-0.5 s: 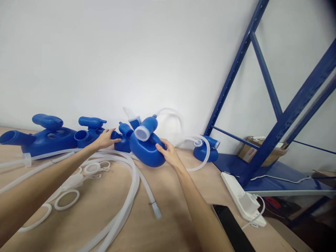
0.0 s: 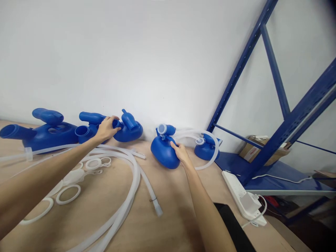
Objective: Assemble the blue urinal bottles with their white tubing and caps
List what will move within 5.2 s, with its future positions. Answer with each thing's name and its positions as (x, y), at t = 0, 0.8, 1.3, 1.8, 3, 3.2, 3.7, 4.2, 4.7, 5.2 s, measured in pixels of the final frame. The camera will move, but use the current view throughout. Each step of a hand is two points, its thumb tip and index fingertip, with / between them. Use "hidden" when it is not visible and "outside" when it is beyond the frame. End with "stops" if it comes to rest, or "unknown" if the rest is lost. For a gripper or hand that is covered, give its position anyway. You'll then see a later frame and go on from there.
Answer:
blue urinal bottle with white cap and tube: (165, 150) (165, 162) (167, 164) (172, 161) stops
blue urinal bottle: (128, 131) (104, 169) (119, 172) (133, 175) (135, 182) (135, 182) (133, 186) (134, 185) (133, 184) (134, 181)
blue receiver cup with clip: (129, 120) (100, 143) (114, 149) (126, 155) (129, 161) (128, 161) (127, 164) (127, 164) (126, 163) (126, 159)
small white ring: hidden hidden hidden hidden (91, 151) (103, 158) (100, 166) (103, 162) (101, 164) (103, 158)
left hand: (121, 126)/(119, 119) (77, 152)/(76, 140) unknown
right hand: (170, 140)/(169, 143) (166, 155)/(174, 158) (158, 152)/(160, 144) (138, 164)/(140, 156) (139, 168)/(140, 168) (139, 168)/(139, 167) (139, 170)/(138, 168) (140, 170)/(140, 170) (139, 170)/(139, 168) (137, 168)/(138, 155)

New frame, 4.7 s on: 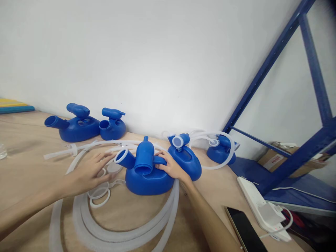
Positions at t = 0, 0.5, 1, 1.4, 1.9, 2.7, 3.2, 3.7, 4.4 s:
blue receiver cup with clip: (144, 157) (144, 153) (143, 154) (144, 154) (144, 154) (147, 149) (147, 153) (144, 154) (147, 149)
small white ring: (121, 155) (123, 151) (122, 152) (125, 151) hidden hidden (126, 147) (126, 146) hidden
large white ring: (100, 197) (100, 197) (105, 190) (132, 175) (148, 161) (142, 160) (139, 159) (133, 159) hidden
translucent white cap with strap: (114, 168) (114, 168) (114, 168) (114, 168) (114, 168) (114, 168) (114, 168) (118, 161) (132, 154)
left hand: (114, 173)/(118, 154) (104, 183)/(114, 170) (108, 192)/(115, 186) (127, 182)/(135, 170) (139, 165)/(142, 159) (146, 169)/(154, 152) (112, 166)/(120, 159) (113, 170)/(122, 161) (131, 155)/(142, 154)
right hand: (154, 165)/(154, 163) (153, 163)/(153, 151) (136, 178)/(143, 140) (142, 168)/(144, 141) (142, 166)/(146, 141) (142, 161)/(148, 139) (141, 168)/(147, 140) (140, 165)/(147, 140) (138, 172)/(152, 138)

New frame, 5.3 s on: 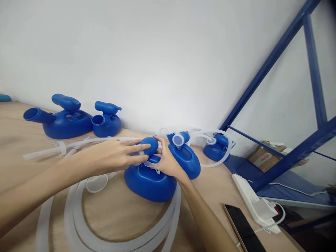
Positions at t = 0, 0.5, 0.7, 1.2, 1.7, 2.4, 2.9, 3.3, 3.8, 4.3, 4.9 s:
blue urinal bottle with white cap and tube: (185, 160) (185, 160) (185, 160) (185, 160) (185, 160) (185, 160) (185, 160) (185, 160) (185, 160) (186, 161) (195, 166)
blue receiver cup with clip: (149, 146) (138, 149) (143, 154) (153, 163) (158, 162) (150, 168) (145, 163) (142, 168) (138, 171) (138, 154) (134, 142)
translucent white cap with strap: (136, 153) (124, 130) (132, 135) (132, 151) (137, 155) (132, 155) (128, 155) (125, 157) (125, 162) (118, 141) (118, 137)
white corrugated tube with cap: (196, 131) (196, 131) (196, 131) (196, 131) (196, 131) (196, 131) (196, 131) (196, 131) (196, 131) (198, 131) (205, 135)
left hand: (132, 157)/(146, 160) (132, 132)/(132, 129) (140, 131)/(141, 139) (134, 152)/(143, 124) (142, 157)/(147, 126) (132, 157)/(149, 133) (136, 150)/(146, 143) (141, 151)/(145, 149) (139, 156)/(144, 161) (133, 148)/(137, 129) (127, 148)/(137, 142)
right hand: (145, 166)/(152, 137) (141, 185)/(158, 125) (142, 156)/(147, 139) (148, 156)/(154, 161) (155, 145)/(151, 148) (147, 151)/(152, 161) (158, 149)/(150, 144) (147, 159)/(146, 151) (147, 164)/(143, 161) (176, 139)/(177, 136) (204, 146)/(204, 141)

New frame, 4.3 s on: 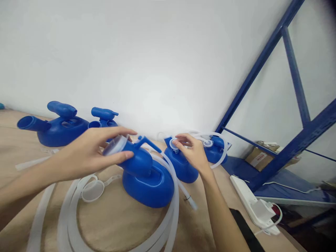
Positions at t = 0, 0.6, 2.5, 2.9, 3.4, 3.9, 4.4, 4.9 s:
blue urinal bottle with white cap and tube: (183, 164) (193, 168) hidden hidden hidden hidden (192, 158) (192, 158)
blue urinal bottle: (149, 186) (149, 186) (194, 169) (194, 169) (192, 167) (186, 166) (175, 167) (163, 170)
blue receiver cup with clip: (135, 159) (131, 147) (181, 143) (179, 145) (179, 140) (178, 139) (161, 145) (156, 147)
small white ring: hidden hidden (158, 144) (157, 146) (158, 141) (157, 138) (144, 145) (135, 149)
translucent white cap with strap: (116, 146) (115, 143) (182, 158) (180, 158) (180, 152) (179, 147) (160, 157) (157, 163)
white corrugated tube with cap: (155, 236) (155, 236) (155, 236) (142, 240) (156, 229) (174, 185) (90, 189) (109, 195)
white corrugated tube with cap: (194, 134) (202, 138) hidden hidden hidden hidden hidden hidden
left hand: (131, 153)/(134, 134) (124, 153)/(134, 147) unknown
right hand: (173, 142)/(174, 139) (201, 148)/(201, 143) (193, 151)/(185, 141) (191, 152)/(183, 143) (190, 150)/(183, 141) (186, 148)/(180, 141) (175, 152)/(166, 144) (167, 154)/(158, 145)

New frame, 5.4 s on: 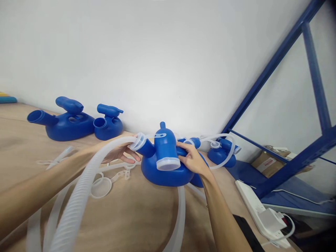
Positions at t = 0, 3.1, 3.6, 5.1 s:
blue urinal bottle: (167, 169) (156, 187) stops
blue receiver cup with clip: (166, 146) (151, 160) (154, 162) (163, 160)
translucent white cap with strap: (168, 165) (149, 173) (150, 179) (162, 174)
white corrugated tube with cap: (84, 185) (89, 213) (73, 208) (96, 215)
left hand: (145, 139)/(148, 145) (144, 163)/(143, 149) (142, 164)/(141, 151) (147, 162)/(143, 164)
right hand: (175, 156)/(166, 145) (149, 188)/(152, 159) (151, 182)/(152, 159) (158, 181)/(157, 162)

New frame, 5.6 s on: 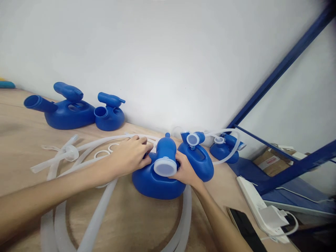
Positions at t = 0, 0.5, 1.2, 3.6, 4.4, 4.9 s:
translucent white cap with strap: (165, 167) (164, 168) (165, 165) (151, 163) hidden hidden
white corrugated tube with cap: (100, 211) (87, 190) (80, 193) (78, 179) (66, 194) (63, 197)
left hand: (149, 154)/(146, 155) (140, 138)/(141, 138) (136, 158)/(139, 143) (151, 147)/(146, 145) (122, 109)/(124, 104) (122, 103)/(125, 97)
right hand: (160, 174)/(161, 157) (161, 173)/(161, 156) (162, 170)/(161, 155) (157, 183)/(171, 135) unknown

